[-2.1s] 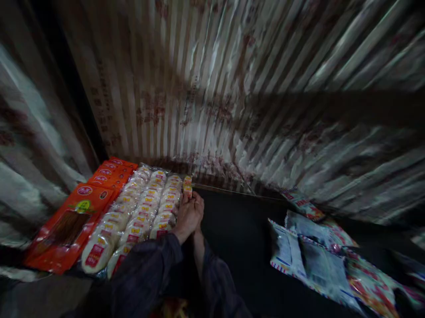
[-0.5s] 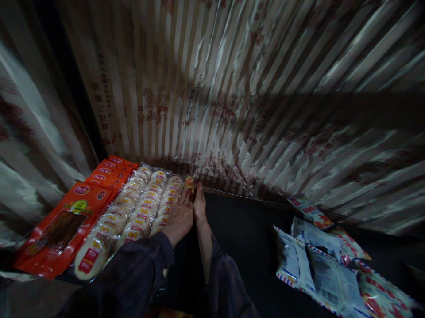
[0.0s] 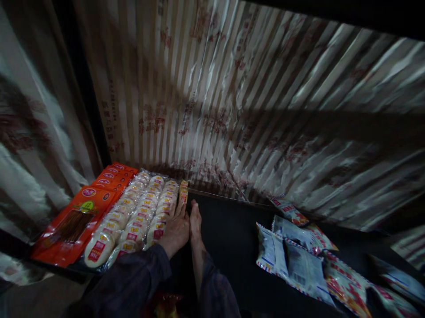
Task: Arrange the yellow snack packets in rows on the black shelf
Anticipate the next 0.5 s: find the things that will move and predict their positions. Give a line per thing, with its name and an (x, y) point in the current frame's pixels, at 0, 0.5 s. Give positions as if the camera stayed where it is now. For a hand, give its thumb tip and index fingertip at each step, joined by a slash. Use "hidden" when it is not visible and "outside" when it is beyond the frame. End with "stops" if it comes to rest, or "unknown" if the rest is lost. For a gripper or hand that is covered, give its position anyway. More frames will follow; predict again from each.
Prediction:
left hand: (186, 220)/(187, 214) (189, 267)/(191, 241)
right hand: (195, 203)/(190, 201) (192, 239)/(187, 232)

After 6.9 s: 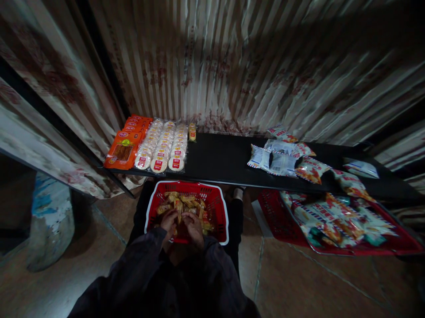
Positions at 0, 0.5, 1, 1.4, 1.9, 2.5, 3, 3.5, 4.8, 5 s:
small yellow snack packet: (179, 213) (180, 209) (189, 205) (190, 201) (188, 203) (193, 200) (191, 188) (193, 188) (201, 172) (201, 168)
left hand: (180, 212)/(177, 211) (179, 207)/(180, 206) (188, 203)/(188, 203) (188, 203)/(188, 200) (187, 206)/(186, 203) (191, 205)/(189, 200) (191, 192)/(189, 190) unknown
right hand: (183, 214)/(180, 216) (184, 210)/(183, 208) (190, 207)/(188, 206) (192, 206)/(191, 204) (194, 208)/(193, 206) (195, 205)/(194, 202) (195, 195)/(192, 192) (193, 194)/(195, 189) (204, 174)/(202, 175) (204, 170)/(202, 172)

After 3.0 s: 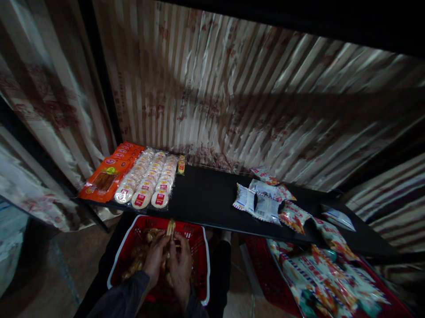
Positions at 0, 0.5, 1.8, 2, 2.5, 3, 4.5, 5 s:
small yellow snack packet: (171, 231) (174, 230) (184, 210) (185, 205) (185, 195) (185, 184) hidden (182, 169)
right hand: (174, 240)/(172, 236) (172, 239)/(176, 230) (186, 215)/(186, 214) (187, 210)/(186, 210) (188, 202)/(187, 199) (187, 192)/(187, 188) unknown

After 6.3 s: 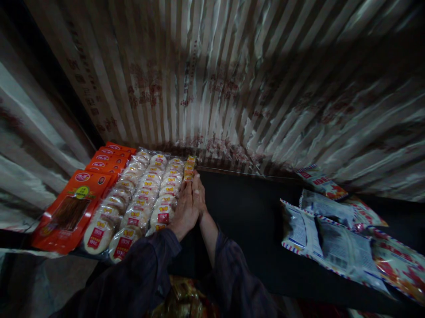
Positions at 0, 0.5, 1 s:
left hand: (192, 193)/(188, 183) (202, 195)/(197, 181) (201, 224)/(198, 207)

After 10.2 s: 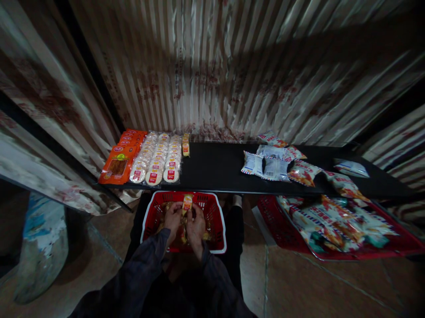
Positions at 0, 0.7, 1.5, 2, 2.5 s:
small yellow snack packet: (187, 203) (191, 187) (192, 173) (193, 162) (191, 160)
left hand: (184, 210)/(184, 206) (183, 196)/(188, 190) (187, 181)/(189, 173) (189, 172)/(192, 165) (189, 168)/(191, 162)
right hand: (191, 210)/(189, 205) (194, 195)/(193, 190) (195, 179)/(195, 175) (195, 169)/(195, 165) (193, 166)/(193, 162)

